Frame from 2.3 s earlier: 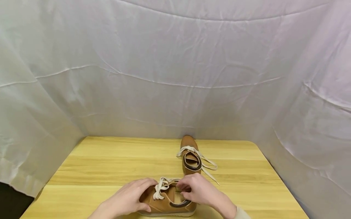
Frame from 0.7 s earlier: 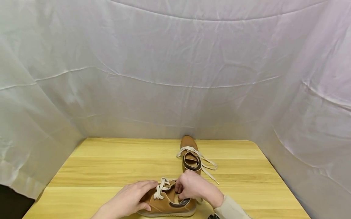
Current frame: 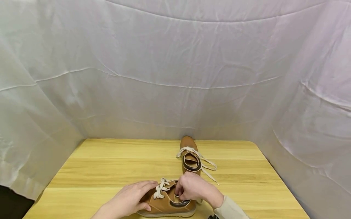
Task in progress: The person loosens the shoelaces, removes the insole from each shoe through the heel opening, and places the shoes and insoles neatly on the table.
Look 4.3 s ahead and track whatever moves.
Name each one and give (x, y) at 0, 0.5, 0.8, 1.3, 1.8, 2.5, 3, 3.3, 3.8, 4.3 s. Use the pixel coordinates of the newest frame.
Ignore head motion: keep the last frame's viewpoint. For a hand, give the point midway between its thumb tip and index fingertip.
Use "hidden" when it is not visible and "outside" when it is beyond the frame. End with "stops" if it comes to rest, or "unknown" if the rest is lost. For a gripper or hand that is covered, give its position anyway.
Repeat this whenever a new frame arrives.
tan insole: (177, 199) (177, 199) (177, 198) (177, 197) (176, 196) (178, 196) (183, 196) (185, 195) (182, 196) (177, 197)
right hand: (180, 196) (180, 196) (180, 195) (177, 191) (175, 188) (176, 187) (185, 185) (189, 185) (185, 189) (183, 202)

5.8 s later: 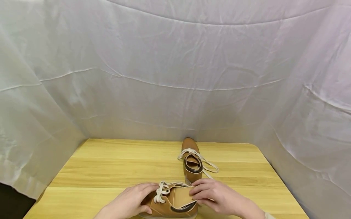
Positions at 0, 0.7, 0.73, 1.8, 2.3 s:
tan insole: (183, 197) (189, 196) (189, 196) (202, 194) (209, 194)
right hand: (195, 200) (203, 199) (203, 199) (220, 197) (229, 198)

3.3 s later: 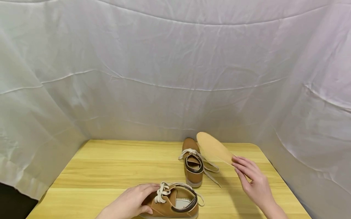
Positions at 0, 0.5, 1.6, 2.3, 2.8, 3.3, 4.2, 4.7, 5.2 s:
tan insole: hidden (238, 147) (254, 158) (253, 159) stops

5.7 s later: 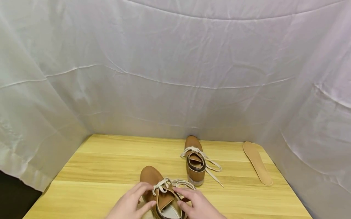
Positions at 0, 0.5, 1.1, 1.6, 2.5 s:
brown leather shoe with white laces: (162, 194) (157, 191) (155, 180) (156, 166) (157, 158)
left hand: (157, 194) (155, 195) (153, 173) (153, 157) (152, 149)
right hand: (175, 194) (168, 195) (162, 177) (163, 161) (164, 154)

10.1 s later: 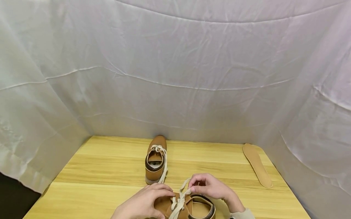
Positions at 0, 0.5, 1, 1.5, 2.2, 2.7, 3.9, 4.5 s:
white shoelace: (187, 193) (188, 189) (189, 186) (190, 182) (192, 178) (195, 176) (199, 173) (200, 173)
right hand: (191, 190) (192, 186) (192, 181) (195, 175) (199, 169) (203, 165) (211, 160) (211, 160)

